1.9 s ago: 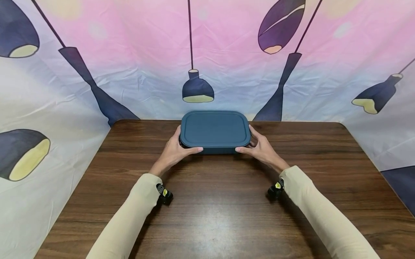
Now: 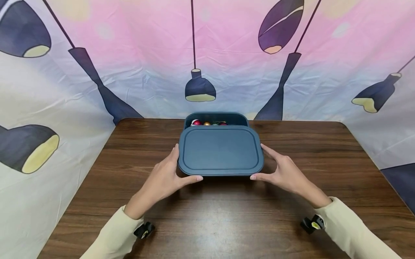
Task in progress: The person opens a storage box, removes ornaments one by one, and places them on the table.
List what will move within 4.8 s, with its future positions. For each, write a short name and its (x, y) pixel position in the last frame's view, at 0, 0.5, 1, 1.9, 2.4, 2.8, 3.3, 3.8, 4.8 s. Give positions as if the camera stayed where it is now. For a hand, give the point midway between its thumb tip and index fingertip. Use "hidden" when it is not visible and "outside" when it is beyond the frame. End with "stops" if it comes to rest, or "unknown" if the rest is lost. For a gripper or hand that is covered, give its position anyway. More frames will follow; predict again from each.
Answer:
blue storage box lid: (220, 150) (222, 167) (223, 178) stops
left hand: (184, 158) (185, 175) (185, 186) (188, 189) (188, 190) (180, 163) (175, 135) (180, 132) (181, 133)
right hand: (252, 160) (254, 179) (254, 188) (251, 186) (250, 185) (252, 172) (246, 147) (234, 137) (223, 131)

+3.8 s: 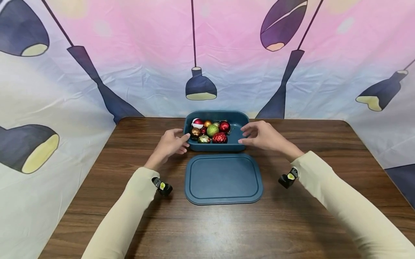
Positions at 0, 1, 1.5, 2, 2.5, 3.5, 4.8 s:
shiny red ball ornament: (224, 127) (224, 127) (224, 127) (225, 127) (226, 126) (252, 115) (261, 134)
right hand: (235, 136) (224, 130) (220, 126) (218, 126) (220, 125) (249, 114) (257, 132)

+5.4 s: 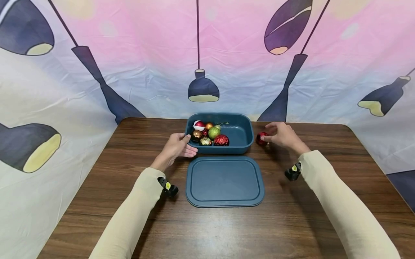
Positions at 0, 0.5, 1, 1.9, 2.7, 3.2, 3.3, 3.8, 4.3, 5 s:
large red patterned ornament: (222, 140) (222, 140) (222, 140) (221, 140) (225, 137) (234, 127) (236, 127) (253, 120) (272, 125) (280, 139)
right hand: (260, 132) (250, 123) (234, 129) (216, 140) (219, 136) (228, 127) (231, 126) (247, 119) (266, 124) (275, 137)

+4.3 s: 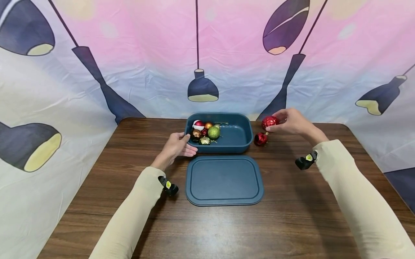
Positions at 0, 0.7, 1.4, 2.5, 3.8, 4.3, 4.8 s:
large red patterned ornament: (270, 124) (279, 138) (278, 139) stops
right hand: (265, 123) (274, 136) (273, 138) (261, 124) (211, 132) (207, 132) (212, 128)

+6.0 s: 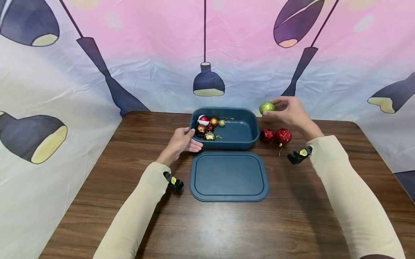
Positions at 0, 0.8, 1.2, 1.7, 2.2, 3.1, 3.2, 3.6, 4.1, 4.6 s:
green glitter ball ornament: (267, 109) (301, 123) (303, 133) (300, 141) stops
right hand: (262, 108) (296, 122) (299, 131) (296, 139) (294, 139) (296, 128) (294, 123) (277, 111) (242, 118) (215, 131)

